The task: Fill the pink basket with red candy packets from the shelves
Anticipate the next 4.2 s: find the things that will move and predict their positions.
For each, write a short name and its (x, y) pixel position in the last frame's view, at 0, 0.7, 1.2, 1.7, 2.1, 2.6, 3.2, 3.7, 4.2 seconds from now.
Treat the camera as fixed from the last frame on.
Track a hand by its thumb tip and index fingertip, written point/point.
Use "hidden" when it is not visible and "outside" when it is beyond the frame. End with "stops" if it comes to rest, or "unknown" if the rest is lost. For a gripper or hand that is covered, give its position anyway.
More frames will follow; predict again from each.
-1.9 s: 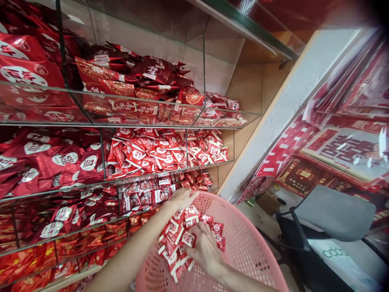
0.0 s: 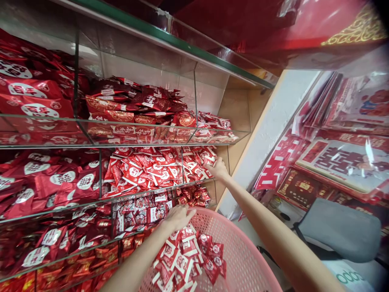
pink plastic basket: (207, 261) (206, 260) (207, 258) (206, 258) (208, 266) (209, 275) stops
handful of white-edged red candy packets: hidden hidden hidden hidden (224, 165) (207, 240) (195, 252) (191, 250) (190, 246)
right hand: (205, 164)/(215, 158) (205, 167)/(208, 155) unknown

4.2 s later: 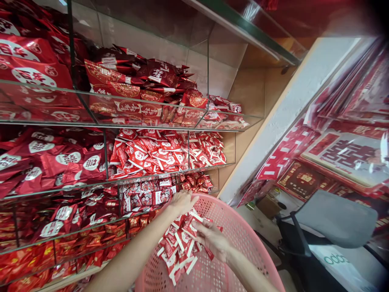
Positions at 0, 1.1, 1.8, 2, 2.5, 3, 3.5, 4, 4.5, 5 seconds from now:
pink plastic basket: (209, 252) (211, 256) stops
right hand: (194, 223)/(194, 224) (168, 283)/(168, 279) (198, 248)/(202, 251) (201, 264)/(206, 259) (209, 279)/(212, 279) outside/(179, 287) (167, 282)/(166, 253) (178, 276)/(163, 257) unknown

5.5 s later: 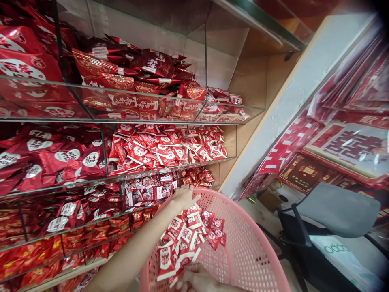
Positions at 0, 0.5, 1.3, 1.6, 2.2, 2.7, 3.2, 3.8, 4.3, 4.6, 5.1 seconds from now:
pink plastic basket: (215, 249) (215, 248) (214, 248) (214, 248) (211, 245) (212, 241) (213, 242) (211, 242) (211, 248) (214, 255) (216, 255)
small red candy packet: hidden hidden hidden hidden hidden (217, 151) (218, 150) (218, 187) (220, 190) (225, 193) hidden
right hand: (179, 277)/(179, 288) (178, 259)/(175, 273) (172, 261)/(164, 277) (177, 255)/(171, 266) (192, 217)/(187, 220) (211, 158)/(210, 153) (215, 158)/(212, 155) (225, 189)/(221, 185) (227, 192)/(222, 186) (230, 195)/(225, 190) (182, 240)/(179, 223)

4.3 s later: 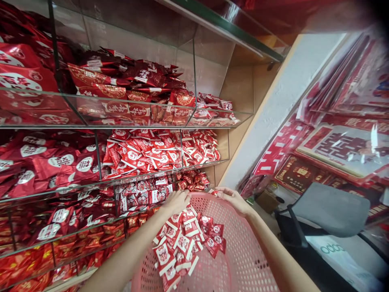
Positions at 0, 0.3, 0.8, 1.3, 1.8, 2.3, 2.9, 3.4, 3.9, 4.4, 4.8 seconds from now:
pink plastic basket: (205, 251) (208, 258) (211, 258) (216, 257) (214, 255) stops
left hand: (191, 194)/(189, 195) (185, 194)/(179, 201) (189, 197)/(180, 202) (195, 196)/(186, 199) stops
right hand: (220, 194)/(216, 189) (223, 197)/(219, 193) (176, 243)/(173, 227) (171, 256)/(169, 241) (169, 246)/(171, 230) (175, 230)/(173, 227) (175, 230)/(172, 227) (179, 231)/(176, 230) (183, 247)/(186, 241) (177, 264)/(177, 252) (193, 221)/(192, 216)

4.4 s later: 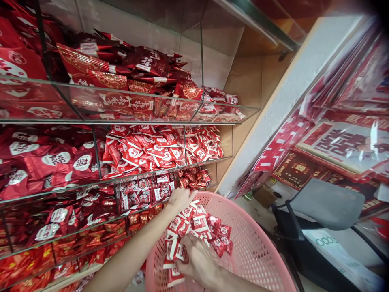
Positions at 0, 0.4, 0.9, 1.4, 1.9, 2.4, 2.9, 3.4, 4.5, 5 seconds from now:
pink plastic basket: (219, 251) (218, 251) (217, 248) (214, 244) (214, 239) (213, 238) (214, 241) (216, 245) (218, 248) (218, 248)
right hand: (181, 262)/(181, 250) (196, 219)/(195, 214) (193, 215)/(185, 210) (199, 202)/(199, 201) (202, 150)/(203, 139) (199, 144)/(202, 135) (199, 140)/(203, 134) (206, 199)/(208, 195) (200, 217)/(202, 221) (199, 218)/(201, 219)

